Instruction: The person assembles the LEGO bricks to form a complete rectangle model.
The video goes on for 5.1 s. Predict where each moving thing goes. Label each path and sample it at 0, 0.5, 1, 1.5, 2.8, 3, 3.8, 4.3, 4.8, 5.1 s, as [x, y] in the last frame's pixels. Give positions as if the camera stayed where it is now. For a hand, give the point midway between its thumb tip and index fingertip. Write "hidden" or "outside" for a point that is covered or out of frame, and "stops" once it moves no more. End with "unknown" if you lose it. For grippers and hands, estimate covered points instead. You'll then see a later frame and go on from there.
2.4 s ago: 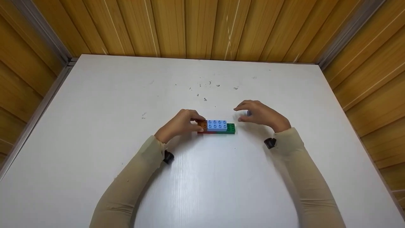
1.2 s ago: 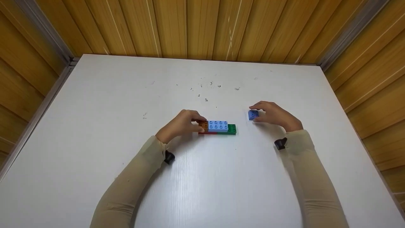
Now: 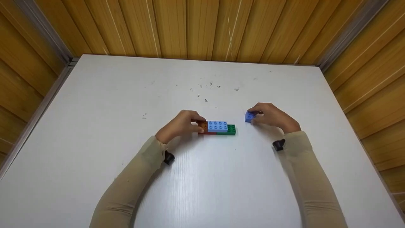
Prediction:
small blue square LEGO brick: [250, 117] [247, 118] [244, 118] [241, 118] [234, 124] [233, 125] stops
right hand: [254, 118] [251, 119] [248, 120] [245, 121] [238, 127] [237, 127] [235, 129] stops

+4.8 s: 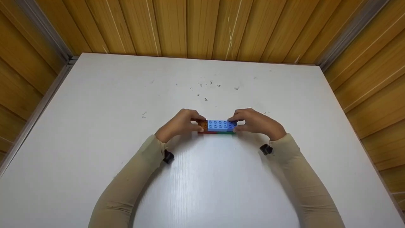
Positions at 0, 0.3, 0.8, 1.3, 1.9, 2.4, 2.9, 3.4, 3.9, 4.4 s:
small blue square LEGO brick: [232, 125] [232, 126] [232, 126] [231, 126] [232, 126] [231, 125] [232, 120] [230, 116] [229, 111] [228, 107]
multicolored LEGO brick assembly: [216, 127] [216, 127] [216, 127] [216, 127] [217, 127] [217, 126] [216, 122] [215, 118] [215, 113] [215, 109]
left hand: [208, 127] [208, 128] [208, 128] [208, 128] [207, 128] [207, 127] [206, 122] [205, 115] [204, 110] [203, 107]
right hand: [234, 129] [234, 129] [234, 130] [234, 129] [235, 129] [235, 128] [234, 123] [234, 118] [234, 111] [233, 107]

